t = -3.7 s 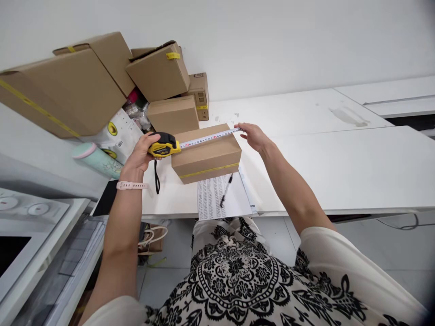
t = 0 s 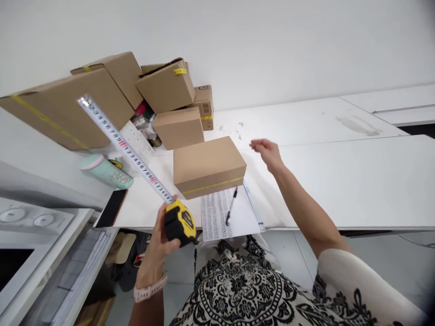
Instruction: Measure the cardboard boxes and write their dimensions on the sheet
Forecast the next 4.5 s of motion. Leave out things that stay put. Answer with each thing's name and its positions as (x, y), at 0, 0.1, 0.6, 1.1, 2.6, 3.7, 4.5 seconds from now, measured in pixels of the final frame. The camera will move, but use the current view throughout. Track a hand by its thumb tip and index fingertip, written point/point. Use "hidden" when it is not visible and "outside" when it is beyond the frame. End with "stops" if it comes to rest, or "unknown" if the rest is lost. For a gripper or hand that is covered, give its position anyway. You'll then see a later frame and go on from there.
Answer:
yellow and black tape measure: (179, 223) (175, 213) (161, 185) (160, 167) (233, 224) (162, 189) (174, 195)
left hand: (181, 236)/(173, 200) (174, 222)/(167, 197) (153, 192)/(158, 170) (148, 161)/(161, 153) (224, 215)/(236, 206) (151, 190)/(161, 175) (170, 197)/(172, 182)
right hand: (252, 143)/(248, 142) (253, 167)/(247, 160) (242, 153)/(239, 147) (241, 145)/(241, 143) (215, 135)/(213, 137) (248, 131)/(240, 140) (236, 173)/(240, 155)

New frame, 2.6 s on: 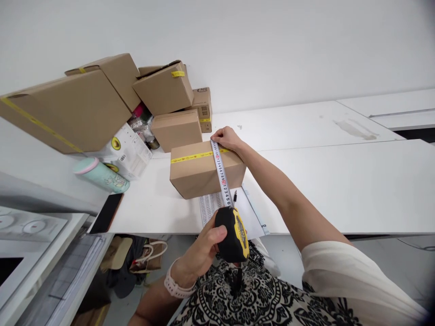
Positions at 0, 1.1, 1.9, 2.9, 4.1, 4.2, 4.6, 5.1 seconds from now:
yellow and black tape measure: (232, 234) (158, 195) (171, 200) (189, 162) (187, 156) stops
small cardboard box with yellow tape stripe: (206, 169) (206, 169) (204, 165) (208, 157) stops
black and clear pen: (235, 197) (235, 197) (235, 197) (248, 214) (252, 198) (252, 194) (245, 191) (241, 194)
left hand: (222, 225)/(235, 214) (146, 198)/(158, 182) (167, 203)/(169, 187) (193, 168)/(195, 150) (240, 233)/(238, 211) stops
right hand: (214, 139)/(211, 141) (246, 136)/(238, 145) (234, 178)/(238, 160) (249, 212)/(242, 212) (236, 199)/(241, 201) (236, 198)/(242, 203) stops

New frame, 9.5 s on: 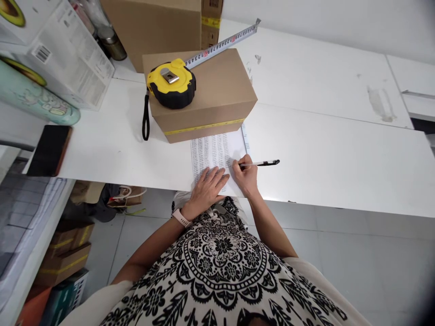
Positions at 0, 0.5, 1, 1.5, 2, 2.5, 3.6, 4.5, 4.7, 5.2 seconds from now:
yellow and black tape measure: (171, 83) (171, 83) (171, 83) (173, 83) (123, 53) (117, 84) (103, 88) (141, 146) (197, 199) (234, 167)
black and clear pen: (257, 164) (264, 170) (241, 170) stops
left hand: (229, 194)/(228, 176) (228, 194)/(228, 176) (190, 137)/(164, 102) (189, 108)/(155, 60) (116, 35)/(123, 37) (98, 56)/(108, 67) (88, 64)/(100, 76) (123, 144)/(147, 132) (192, 205)/(209, 182) (251, 159)/(237, 150)
right hand: (234, 161)/(240, 168) (242, 157)/(243, 161) (252, 164)/(242, 148) (248, 160)/(239, 154) (265, 153)/(265, 142) (273, 88)/(266, 72) (237, 90)/(242, 67) (272, 15)/outside (238, 41)/(229, 22) (208, 54)/(201, 41)

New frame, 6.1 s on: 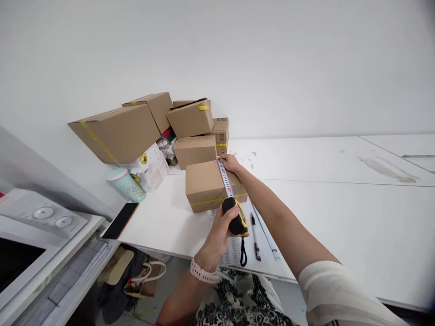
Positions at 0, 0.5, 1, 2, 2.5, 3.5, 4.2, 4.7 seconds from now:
yellow and black tape measure: (235, 216) (235, 217) (235, 217) (183, 222) (174, 200) (191, 194) (233, 213) (236, 218)
small cardboard box with yellow tape stripe: (213, 185) (213, 185) (213, 185) (213, 185) (219, 181) (224, 179) (220, 181) (220, 181)
left hand: (238, 206)/(238, 206) (240, 207)/(237, 205) (239, 206)/(238, 205) (181, 224)/(179, 207) (169, 203)/(175, 186) (187, 190)/(192, 180) (234, 199)/(238, 201) (238, 205)/(242, 206)
right hand: (220, 160)/(216, 161) (220, 160)/(216, 161) (220, 161)/(216, 161) (263, 185)/(256, 178) (250, 180)/(246, 167) (249, 164)/(251, 158) (230, 155)/(225, 152) (228, 156)/(224, 155)

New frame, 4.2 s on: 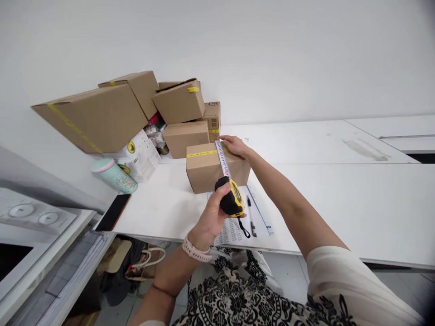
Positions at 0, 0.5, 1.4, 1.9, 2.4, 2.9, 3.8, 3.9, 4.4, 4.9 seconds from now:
yellow and black tape measure: (230, 197) (233, 201) (234, 202) (233, 202) (161, 181) (169, 188) (197, 166) (204, 163) stops
small cardboard box with yellow tape stripe: (214, 168) (214, 168) (214, 168) (214, 168) (219, 165) (218, 161) (222, 173) stops
black and clear pen: (251, 216) (251, 216) (251, 216) (251, 216) (251, 216) (251, 216) (254, 224) (256, 227) (277, 224) (260, 220)
left hand: (230, 182)/(234, 185) (234, 188)/(238, 190) (236, 192)/(239, 191) (236, 194)/(239, 191) (153, 174)/(165, 168) (162, 190)/(173, 176) (203, 181)/(200, 152) (210, 178)/(208, 150) (238, 217)/(241, 207) (248, 247)/(244, 224)
right hand: (223, 141)/(218, 138) (221, 142)/(217, 141) (223, 142)/(218, 141) (223, 138)/(220, 136) (246, 142)/(241, 152) (247, 167)/(241, 160) (255, 209)/(250, 204) (256, 211)/(251, 208) (274, 214)/(268, 211) (250, 210)/(244, 210)

